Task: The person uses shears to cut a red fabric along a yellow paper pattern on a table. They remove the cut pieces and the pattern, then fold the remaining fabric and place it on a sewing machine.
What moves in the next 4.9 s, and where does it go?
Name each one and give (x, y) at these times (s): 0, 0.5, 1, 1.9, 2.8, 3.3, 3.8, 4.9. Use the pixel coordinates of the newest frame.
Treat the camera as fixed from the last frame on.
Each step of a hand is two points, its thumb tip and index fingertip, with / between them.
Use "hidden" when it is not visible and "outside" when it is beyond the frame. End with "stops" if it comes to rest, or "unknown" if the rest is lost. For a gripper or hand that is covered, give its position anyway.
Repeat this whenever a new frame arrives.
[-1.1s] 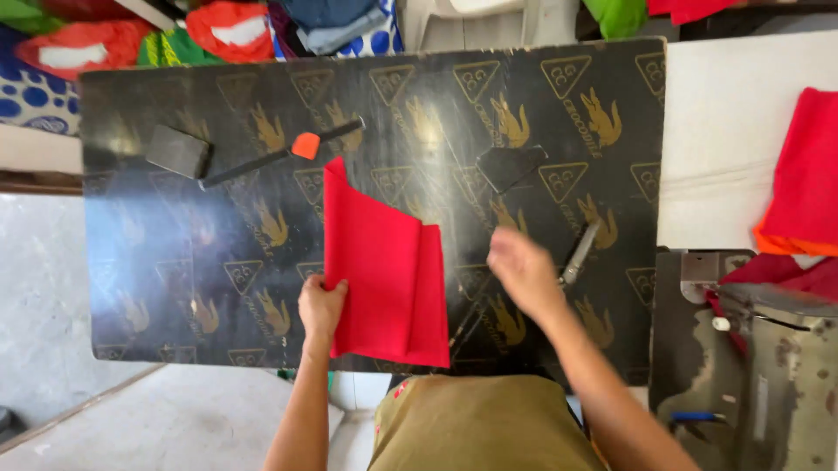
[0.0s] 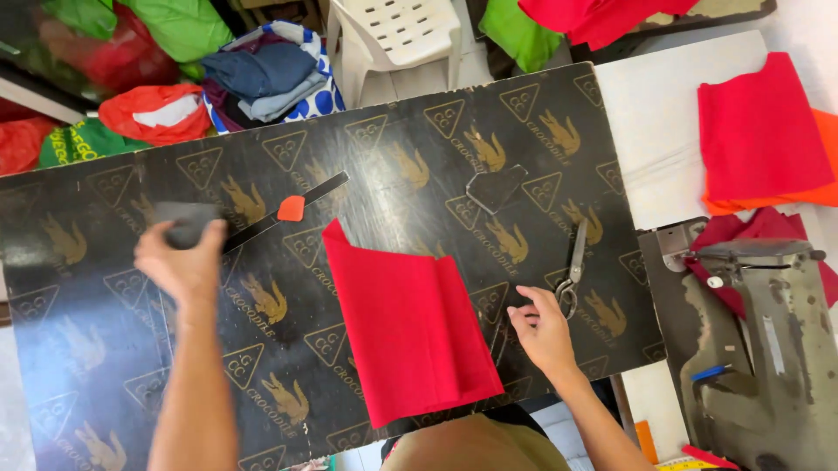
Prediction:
folded red fabric piece: (406, 327) (406, 327) (406, 327) (419, 322) (439, 298) (731, 127) (731, 142) (731, 142)
gray square weight block: (187, 224) (502, 185) (610, 153) (665, 157) stops
flat black weight: (496, 188) (496, 188) (599, 157) hidden (689, 151) stops
metal shears: (572, 272) (569, 278) (572, 279) hidden (695, 347) stops
black strip with orange chalk: (281, 215) (281, 215) (281, 215) (281, 215) (305, 266) (372, 265) (454, 263) (648, 186)
orange fabric: (822, 164) (822, 164) (822, 164) (822, 164) (822, 164) (822, 164) (822, 164) outside
left hand: (215, 224)/(173, 223) (515, 209)/(489, 168) (604, 186)/(611, 136) (389, 310)/(368, 293) (316, 235)/(294, 227) unknown
right hand: (513, 309)/(517, 290) (569, 292)/(591, 269) (597, 296)/(601, 279) (649, 335)/(664, 309) (473, 308)/(477, 291) (828, 116)/outside (712, 173)/(712, 145) outside

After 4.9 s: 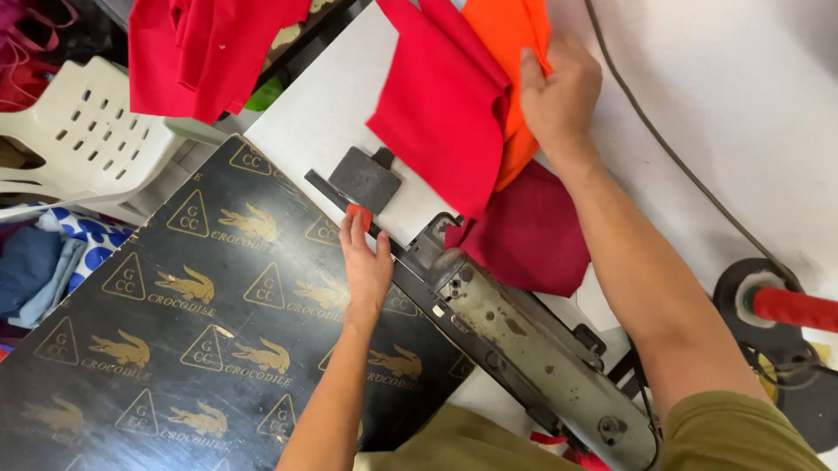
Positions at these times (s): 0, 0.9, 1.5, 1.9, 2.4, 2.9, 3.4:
black strip with orange chalk: (365, 224) (382, 237) stops
orange fabric: (515, 72) (159, 461) outside outside outside outside outside
left hand: (382, 234)/(361, 213) outside outside outside outside outside outside
right hand: (529, 50)/(545, 71) (221, 420)/(227, 402) outside outside outside outside outside

